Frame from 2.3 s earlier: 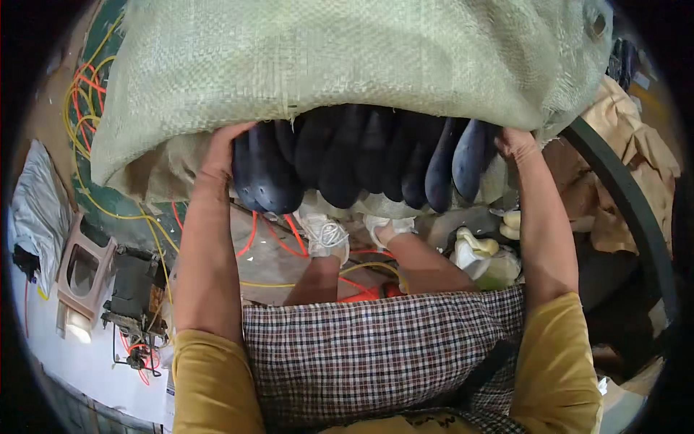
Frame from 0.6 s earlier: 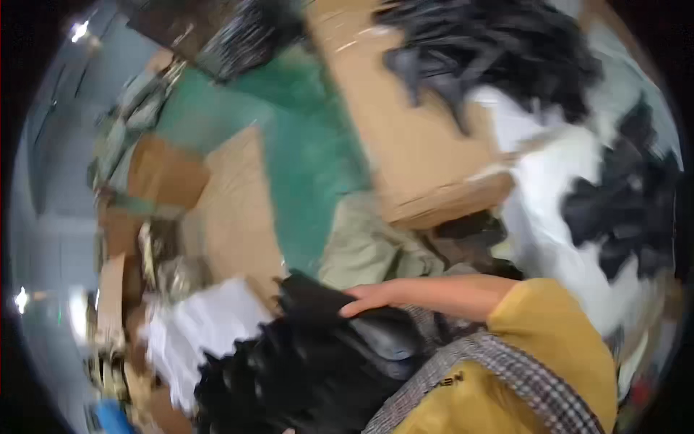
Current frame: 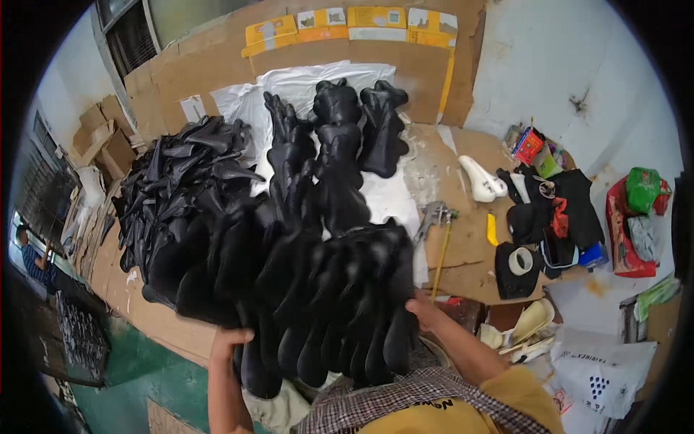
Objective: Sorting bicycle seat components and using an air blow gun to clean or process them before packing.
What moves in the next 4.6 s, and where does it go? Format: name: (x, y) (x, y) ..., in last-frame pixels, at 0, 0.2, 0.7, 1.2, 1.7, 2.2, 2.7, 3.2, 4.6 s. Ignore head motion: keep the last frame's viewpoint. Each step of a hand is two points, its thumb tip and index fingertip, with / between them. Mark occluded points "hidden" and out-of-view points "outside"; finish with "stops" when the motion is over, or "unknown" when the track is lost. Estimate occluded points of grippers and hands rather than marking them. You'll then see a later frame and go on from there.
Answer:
stack of black bicycle saddles: (314, 298) (384, 243) (448, 191) (403, 175) (400, 169) (386, 170) (384, 176) (388, 189) (390, 169)
black bicycle saddle: hidden hidden hidden hidden hidden hidden hidden (386, 258) (311, 194)
left hand: (250, 339)/(254, 311) (322, 264)/(330, 229) (391, 182)/(407, 174) (376, 162)/(386, 162) (366, 124)/(355, 117) (376, 231)/(358, 217) (408, 261)/(372, 233) (393, 280)/(364, 253) (317, 216)/(307, 198)
right hand: (400, 304)/(390, 284) (463, 291)/(453, 275) (477, 281)/(486, 269) (371, 276)/(391, 249) (373, 247)/(408, 230) (387, 250)/(388, 218) (397, 137)/(404, 125) (395, 143)/(397, 127) (387, 268)/(400, 249)

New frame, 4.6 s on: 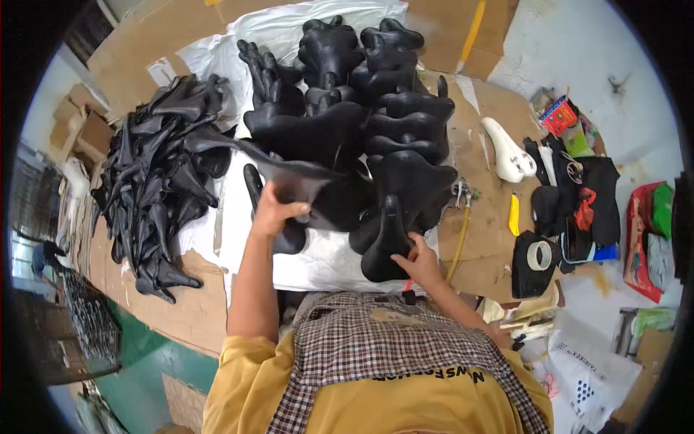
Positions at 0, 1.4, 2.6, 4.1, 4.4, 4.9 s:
metal air spray gun: (463, 192) (463, 192) (463, 192) (463, 192) (463, 192) (500, 216)
black bicycle saddle: hidden hidden (254, 276) (407, 270) (335, 258) (368, 267)
black bicycle saddle: (387, 244) (390, 259) stops
black bicycle saddle: (298, 179) (336, 173) stops
black bicycle saddle: (442, 92) (463, 118) (455, 103) hidden hidden hidden
left hand: (308, 208)/(294, 180) (340, 277)/(327, 262) (242, 309)/(245, 282) (387, 311)/(396, 292) (327, 293)/(324, 273) (352, 288)/(357, 269)
right hand: (395, 258)/(410, 234) (454, 107)/(452, 90) (469, 137)/(471, 127) (457, 183)/(457, 174) (467, 225)/(469, 221) (481, 234)/(495, 218)

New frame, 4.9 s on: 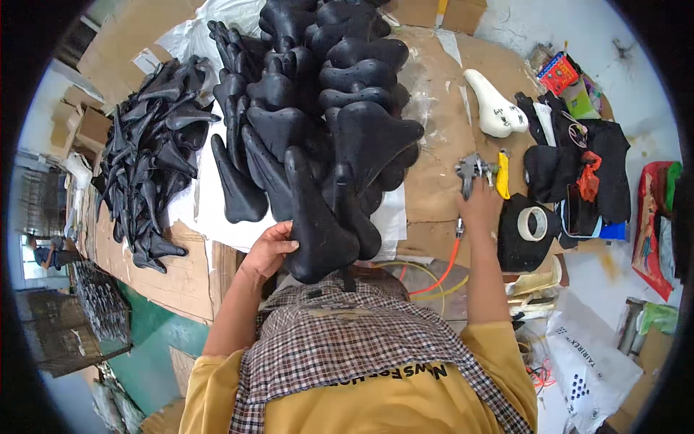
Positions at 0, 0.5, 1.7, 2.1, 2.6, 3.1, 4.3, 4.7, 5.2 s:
metal air spray gun: (475, 171) (493, 243) outside outside (322, 415) (396, 259) (393, 371) (267, 426) (255, 403)
black bicycle saddle: (317, 226) (332, 234) (285, 241) hidden hidden hidden hidden hidden hidden
black bicycle saddle: (358, 222) (358, 222) (358, 222) (354, 214) (329, 202) (297, 203) hidden hidden hidden
black bicycle saddle: hidden hidden hidden hidden (264, 336) (264, 336) (329, 320) (201, 263) (178, 231)
left hand: (299, 248)/(305, 229) (308, 252)/(319, 237) (261, 248)/(275, 231) (343, 214)/(348, 200) (323, 208)/(314, 198) (299, 211)/(290, 201) (342, 253)/(333, 244) (250, 216)/(235, 214) (224, 206)/(218, 190)
right hand: (462, 195)/(478, 178) (479, 252)/(498, 223) (360, 433)/(395, 413) (368, 428)/(399, 407) (355, 395)/(383, 366) (396, 258)/(416, 245) (389, 365)/(412, 332) (319, 403)/(333, 368) (312, 391)/(327, 363)

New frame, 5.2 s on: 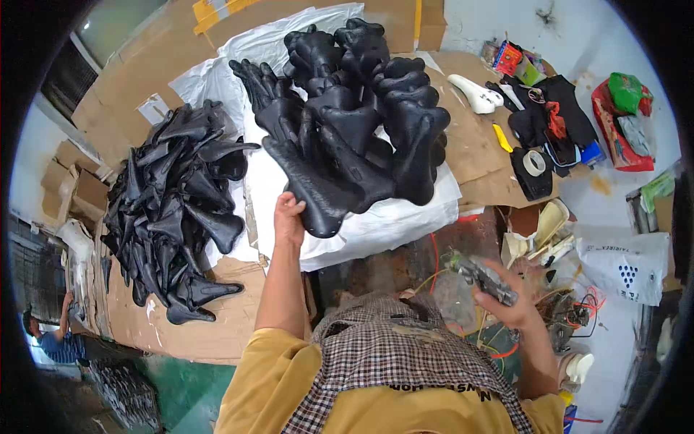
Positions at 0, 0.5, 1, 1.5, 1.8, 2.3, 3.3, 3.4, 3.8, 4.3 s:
metal air spray gun: (483, 279) (489, 289) (515, 297) (551, 291) (555, 285) (507, 270) (554, 255) (566, 251) (535, 253) (506, 256)
black bicycle saddle: (360, 174) (342, 179) (358, 171) hidden hidden hidden hidden hidden hidden hidden
black bicycle saddle: (415, 166) (415, 166) (415, 166) (403, 169) (414, 170) (256, 142) hidden hidden hidden hidden
black bicycle saddle: hidden hidden hidden hidden hidden (424, 132) (409, 133) (391, 129) hidden hidden
left hand: (304, 205)/(294, 193) (324, 187)/(323, 171) (353, 180)/(348, 173) (390, 173)/(397, 158) (410, 170)/(413, 159) (219, 159)/(217, 154) (377, 133)/(374, 117) (352, 136)/(352, 116) (401, 144)/(407, 132) (419, 158)/(418, 149)
right hand: (480, 301)/(482, 263) (483, 309)/(487, 269) (501, 314)/(515, 287) (532, 322)/(542, 281) (545, 307)/(551, 271) (495, 293)/(504, 253) (537, 275)/(539, 253) (556, 266)/(555, 250) (529, 268)/(530, 246) (500, 275)/(502, 240)

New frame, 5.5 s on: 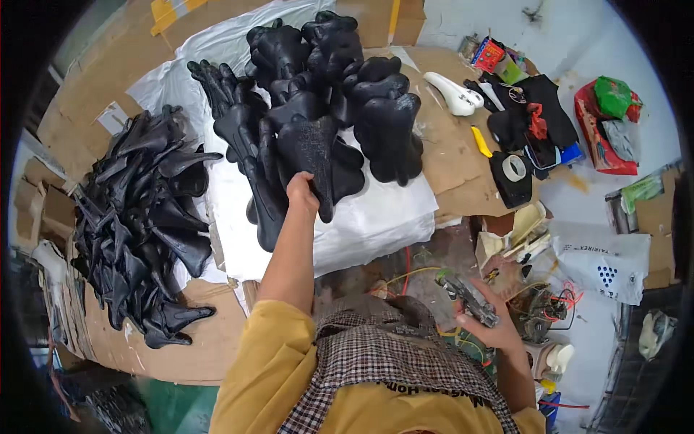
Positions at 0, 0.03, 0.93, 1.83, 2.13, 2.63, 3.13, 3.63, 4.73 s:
metal air spray gun: (468, 299) (464, 297) (545, 271) (485, 279) (450, 296) (420, 326) (419, 287) (402, 281) (378, 301)
black bicycle saddle: (345, 171) (345, 171) (345, 171) (377, 137) (113, 176) hidden hidden hidden hidden
black bicycle saddle: (282, 213) (282, 213) (282, 213) (282, 213) (282, 213) (275, 211) (203, 234) (221, 209) (165, 193)
left hand: (306, 176)/(305, 170) (301, 174)/(300, 166) (321, 173)/(317, 165) (365, 150)/(363, 131) (114, 210)/(120, 205) (260, 217)/(257, 205) (206, 240)/(204, 224) (208, 213)/(215, 195) (238, 173)/(238, 166)
right hand: (460, 319)/(466, 280) (458, 317)/(463, 277) (531, 293)/(537, 257) (476, 299)/(482, 262) (444, 319)/(441, 278) (413, 350)/(414, 308) (411, 316)/(412, 265) (390, 307)/(392, 263) (360, 330)/(380, 282)

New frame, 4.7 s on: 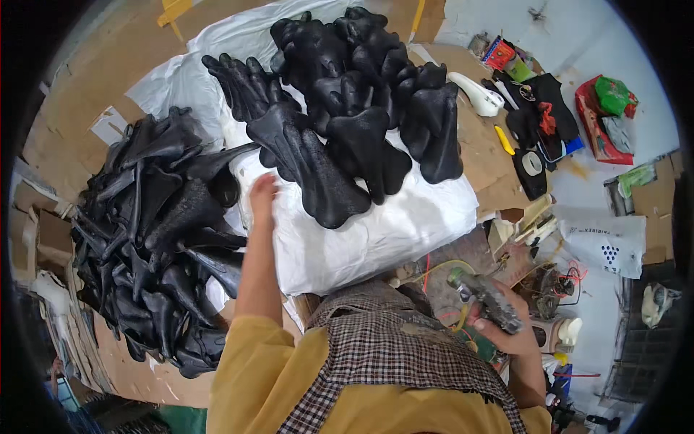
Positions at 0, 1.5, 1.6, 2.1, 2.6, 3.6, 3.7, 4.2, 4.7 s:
metal air spray gun: (485, 299) (464, 274) (462, 271) (515, 254) (534, 265) (510, 279) (508, 276) (531, 240) (545, 271)
black bicycle saddle: (327, 187) (138, 179) (135, 201) hidden hidden hidden hidden hidden hidden
black bicycle saddle: (441, 146) (441, 146) (441, 146) (441, 146) (441, 146) (446, 160) (441, 161) hidden hidden
left hand: (272, 184)/(270, 175) (121, 205)/(124, 192) (155, 202)/(155, 199) (304, 184)/(312, 179) (347, 165)/(348, 155) (438, 163)/(437, 154) (429, 170)/(428, 157) (273, 146)/(269, 141) (352, 168)/(351, 163)
right hand: (475, 327)/(481, 283) (458, 296)/(455, 256) (457, 293)/(455, 253) (502, 279)/(508, 234) (525, 282)/(534, 254) (502, 295)/(509, 269) (501, 293)/(504, 267) (518, 264)/(518, 239) (529, 286)/(537, 257)

